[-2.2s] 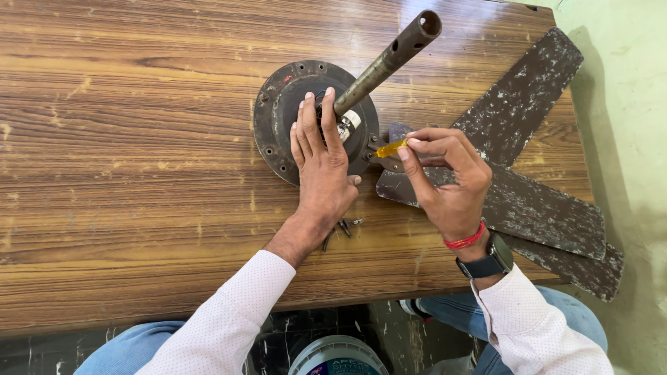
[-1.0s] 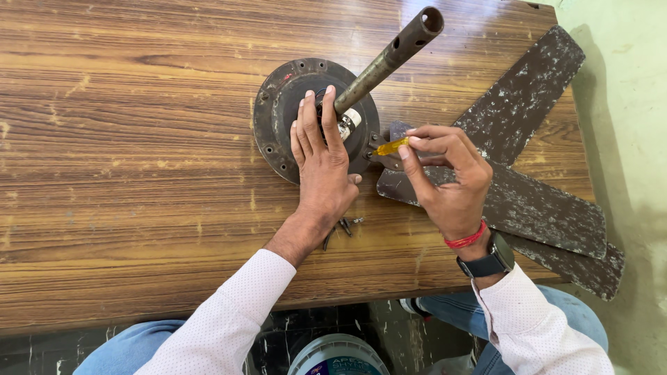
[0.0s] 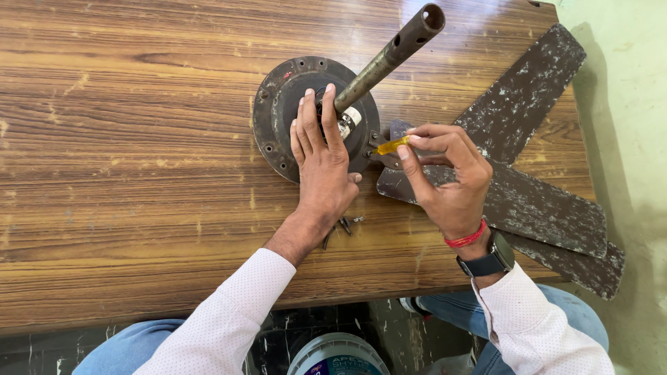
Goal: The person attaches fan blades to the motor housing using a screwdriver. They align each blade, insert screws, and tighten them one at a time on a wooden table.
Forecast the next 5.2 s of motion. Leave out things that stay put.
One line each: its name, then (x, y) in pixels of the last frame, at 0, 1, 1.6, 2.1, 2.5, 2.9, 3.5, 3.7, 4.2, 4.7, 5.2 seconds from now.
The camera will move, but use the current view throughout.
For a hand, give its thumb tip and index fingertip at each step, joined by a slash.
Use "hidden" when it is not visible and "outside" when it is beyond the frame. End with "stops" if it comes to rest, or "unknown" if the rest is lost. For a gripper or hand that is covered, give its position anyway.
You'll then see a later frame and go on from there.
yellow screwdriver: (392, 146) (391, 147) (391, 146) (391, 146) (391, 146) (391, 146) (392, 145) (392, 146) (390, 149) (394, 155) (430, 157)
right hand: (404, 147)/(412, 141) (405, 146)/(413, 140) (404, 146)/(413, 142) (402, 146)/(412, 141) (402, 147)/(413, 144) (403, 147)/(413, 142) (401, 147)/(412, 139) (400, 147)/(406, 126) (398, 151)/(406, 138) (400, 157)/(411, 150) (457, 148)/(461, 137)

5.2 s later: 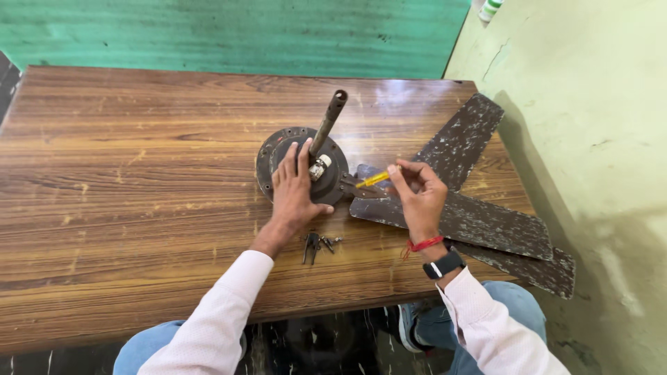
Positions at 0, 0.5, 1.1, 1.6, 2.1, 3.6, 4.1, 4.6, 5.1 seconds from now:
yellow screwdriver: (375, 179) (366, 200) (357, 218) (359, 220) (359, 223) hidden hidden hidden hidden
fan motor housing with downrod: (302, 170) (289, 160) (302, 163) (300, 163) (302, 167) (285, 172) stops
speckled brown fan blade: (453, 215) (453, 215) (455, 202) (446, 163) (347, 50) (167, 62) (179, 74) (248, 72) (248, 59)
speckled brown fan blade: (454, 150) (454, 150) (454, 150) (454, 150) (454, 150) (435, 145) (434, 151) (436, 169) (432, 189)
left hand: (331, 211)/(306, 139) (303, 139)/(303, 113) (317, 141)/(316, 129) (315, 142)/(313, 130) (324, 146)/(312, 136) (324, 178)/(299, 136) (321, 187)/(297, 139) (310, 199)/(300, 142) (314, 192)/(294, 138)
right hand: (391, 169)/(394, 162) (383, 189)/(382, 181) (370, 206)/(369, 199) (372, 207)/(372, 201) (372, 208)/(371, 202) (417, 204)/(395, 187) (384, 206)/(374, 181) (358, 187)/(361, 164) (337, 192)/(341, 169)

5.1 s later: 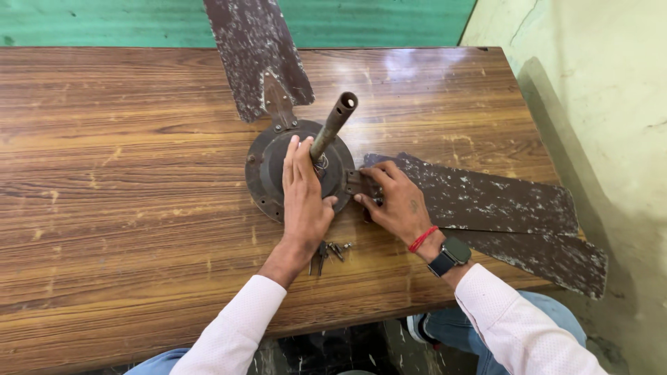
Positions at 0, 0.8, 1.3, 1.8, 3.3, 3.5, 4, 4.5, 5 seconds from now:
speckled brown fan blade: (255, 44) (276, 53) (285, 73) stops
speckled brown fan blade: (471, 200) (470, 192) (463, 193) (456, 194) (464, 209) (460, 204) stops
speckled brown fan blade: (516, 247) (516, 247) (516, 247) (516, 247) (516, 247) (516, 247) (490, 206) (477, 161) (474, 154)
right hand: (358, 197)/(364, 170) (358, 198)/(361, 169) (357, 200)/(361, 172) (356, 199)/(360, 171) (356, 205)/(366, 170) (414, 198)/(417, 176) (470, 211)/(475, 190) (464, 159)/(468, 147) (451, 165)/(455, 135)

